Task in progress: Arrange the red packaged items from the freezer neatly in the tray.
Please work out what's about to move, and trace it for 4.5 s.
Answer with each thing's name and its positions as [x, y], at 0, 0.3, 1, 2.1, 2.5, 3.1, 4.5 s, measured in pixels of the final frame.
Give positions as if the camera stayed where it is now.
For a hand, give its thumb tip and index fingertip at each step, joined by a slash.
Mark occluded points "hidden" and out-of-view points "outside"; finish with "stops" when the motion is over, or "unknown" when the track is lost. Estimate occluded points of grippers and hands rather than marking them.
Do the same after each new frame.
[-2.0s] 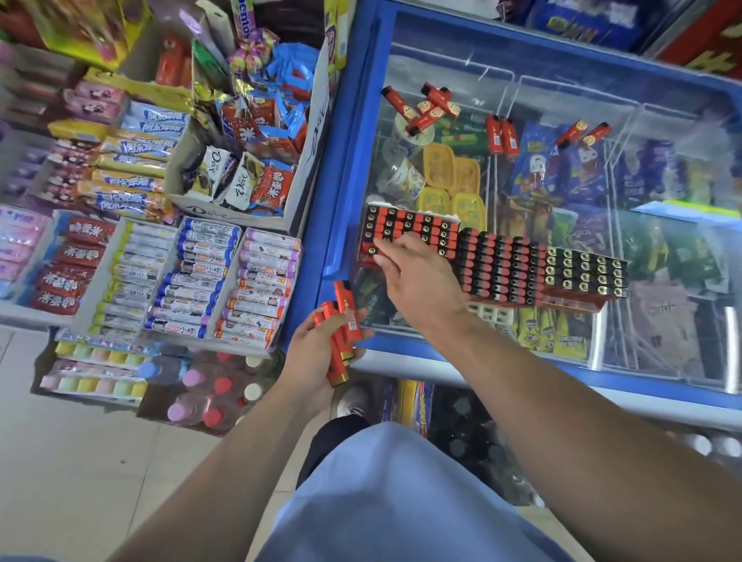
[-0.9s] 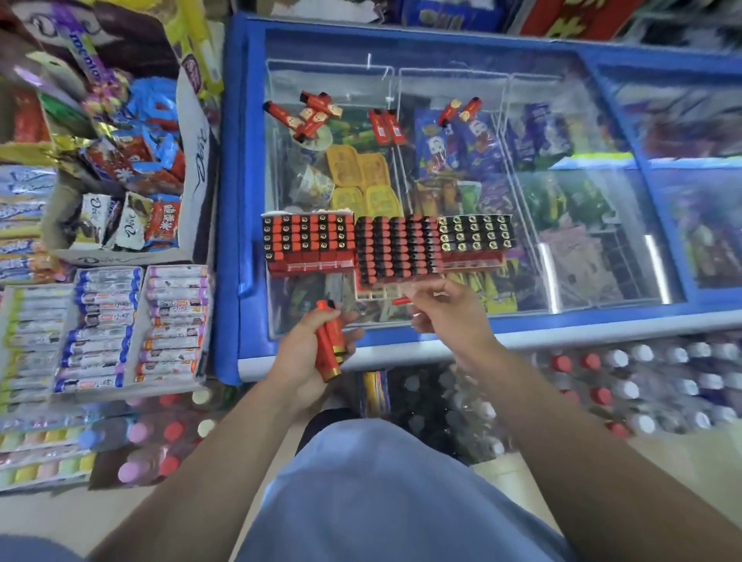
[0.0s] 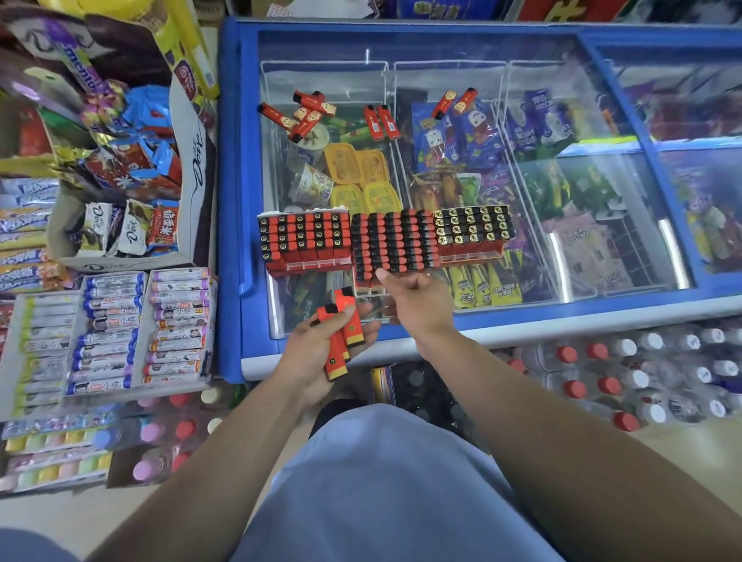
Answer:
small bunch of red lighters: [340, 333] [345, 339] [306, 344] [271, 310] [305, 312] [285, 330] hidden
red lighter: [349, 316] [360, 321] [324, 294] hidden hidden hidden hidden
left hand: [355, 307]/[363, 306] [365, 308]/[372, 312] [312, 293]/[322, 307] [280, 304]/[283, 289] [320, 295]/[320, 289] [277, 308]/[305, 307] [315, 317]/[293, 249]
right hand: [379, 269]/[393, 295] [368, 284]/[364, 306] [320, 288]/[342, 282] [292, 262]/[288, 249] [312, 291]/[315, 276] [324, 266]/[320, 258] [327, 249]/[329, 236]

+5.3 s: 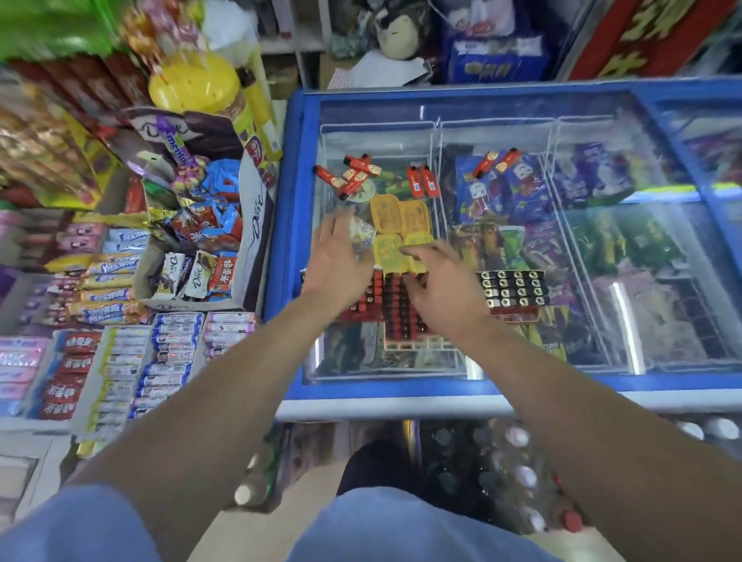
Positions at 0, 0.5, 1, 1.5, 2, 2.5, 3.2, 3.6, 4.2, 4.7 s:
bunch of red cartoon lighters: [349, 175] [355, 167] [380, 165] [407, 157] [416, 156] [433, 161] [442, 205] [401, 375] [359, 373] [336, 356]
pair of red barcode lighters: [422, 181] [421, 180] [416, 178] [439, 172] [450, 175] [449, 169] [473, 203] [490, 364] hidden hidden
left hand: [365, 247]/[348, 205] [364, 191]/[324, 149] [358, 186]/[353, 167] [419, 161]/[391, 147] [425, 158]/[407, 152] [453, 158]/[435, 166] [481, 191]/[472, 200] [430, 355]/[421, 359] [390, 361]/[382, 367] [368, 345]/[364, 347]
right hand: [408, 276]/[403, 248] [418, 198]/[427, 173] [415, 190]/[433, 168] [434, 167]/[448, 174] [475, 156]/[478, 158] [449, 172]/[441, 172] [470, 198]/[464, 194] [498, 352]/[506, 351] [441, 339]/[434, 344] [419, 329]/[430, 337]

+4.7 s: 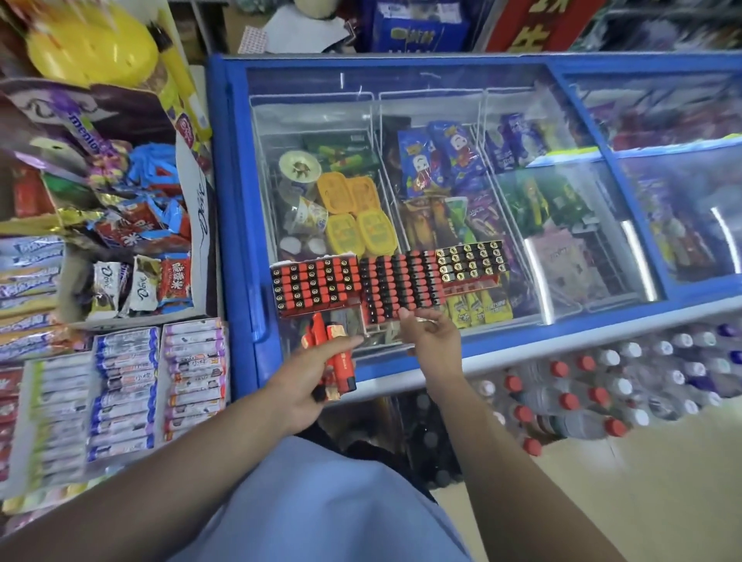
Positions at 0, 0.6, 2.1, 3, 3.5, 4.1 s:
bunch of red cartoon lighters: [330, 353] [370, 342] [381, 359] [355, 367] [365, 371] [353, 391]
red lighter: hidden hidden [394, 359] [452, 309] [446, 314] [398, 318]
left hand: [365, 338]/[355, 339] [401, 329]/[397, 336] [415, 346]/[402, 337] [394, 356]/[378, 348] [406, 368]/[388, 361] [384, 372]/[372, 368]
right hand: [401, 311]/[411, 317] [385, 356]/[389, 343] [410, 329]/[404, 328] [448, 315]/[450, 308] [436, 314]/[438, 295] [413, 305]/[404, 299]

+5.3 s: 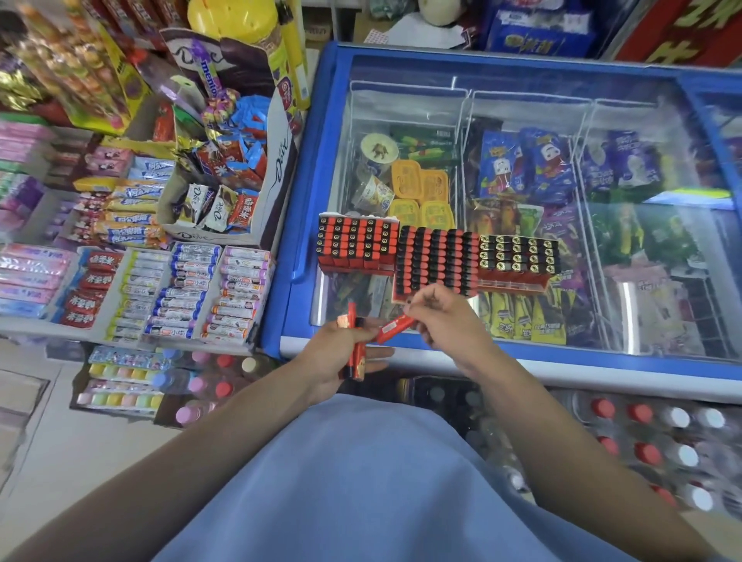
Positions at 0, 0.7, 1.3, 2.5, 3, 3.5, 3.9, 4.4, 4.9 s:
bunch of red cartoon lighters: [352, 341] [353, 337] [368, 337] [374, 324] [376, 340] [379, 334] [389, 327] [451, 317] hidden
red lighter: [395, 327] [420, 304] hidden hidden hidden hidden hidden hidden hidden
red lighter: hidden hidden hidden [383, 316] [416, 320] [458, 305] hidden hidden hidden
left hand: [381, 333]/[385, 329] [365, 320]/[379, 319] [397, 341]/[391, 329] [390, 315]/[397, 311] [407, 316]/[411, 318] [389, 320]/[392, 321] [394, 312]/[401, 321] [425, 317]/[417, 319] [413, 309]/[399, 293]
right hand: [406, 309]/[409, 311] [427, 299]/[424, 295] [385, 318]/[387, 327] [443, 306]/[438, 306] [424, 297]/[421, 305] [453, 312]/[458, 304] [442, 302]/[447, 291] [457, 325]/[467, 329] [468, 315]/[470, 299]

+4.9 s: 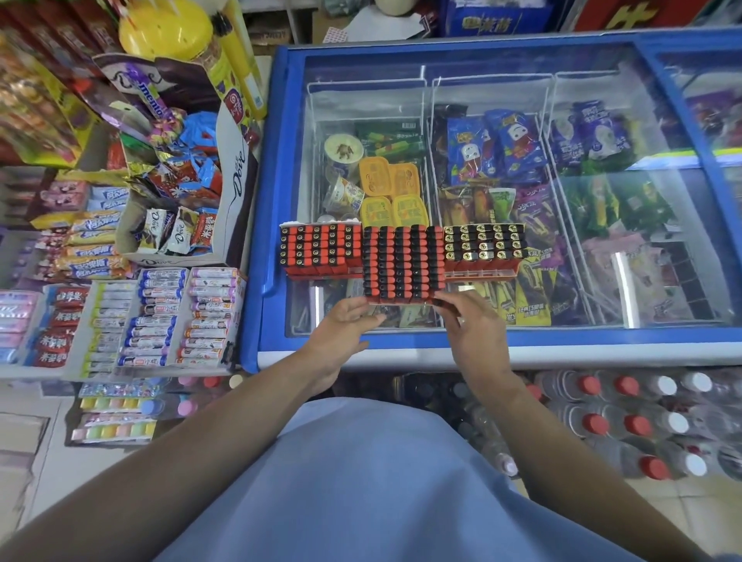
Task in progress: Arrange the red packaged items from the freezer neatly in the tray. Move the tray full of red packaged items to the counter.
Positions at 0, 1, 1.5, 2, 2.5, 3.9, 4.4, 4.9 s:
tray of red and black lighters: [403, 264] [400, 270] [396, 311] [274, 396] outside outside outside outside
left hand: [381, 312]/[368, 296] [407, 282]/[389, 283] [398, 320]/[386, 322] [257, 404]/[260, 378] outside outside outside outside
right hand: [441, 310]/[441, 294] [425, 276]/[430, 283] [421, 330]/[428, 308] [310, 420]/[309, 362] outside/[115, 535] outside outside outside

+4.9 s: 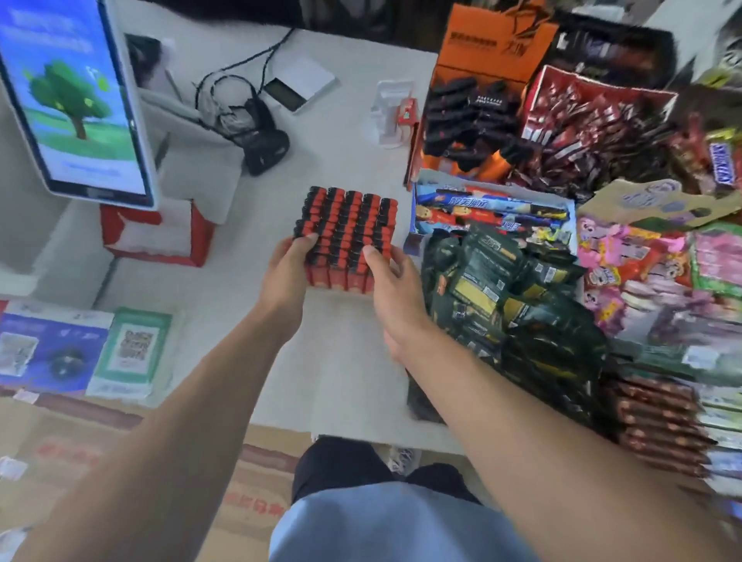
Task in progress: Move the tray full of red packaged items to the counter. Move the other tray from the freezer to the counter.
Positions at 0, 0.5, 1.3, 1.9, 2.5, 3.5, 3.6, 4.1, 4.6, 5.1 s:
tray of red and black lighters: [345, 236] [356, 176] [366, 152] [372, 133] [374, 133] hidden hidden hidden hidden hidden
left hand: [315, 237]/[321, 248] [330, 170]/[340, 177] [345, 170]/[345, 167] [353, 145]/[354, 150] [359, 169]/[346, 165] outside outside outside outside outside
right hand: [363, 246]/[370, 244] [382, 188]/[385, 186] [384, 189]/[386, 188] [387, 159]/[396, 170] [380, 168]/[394, 172] outside outside outside outside outside

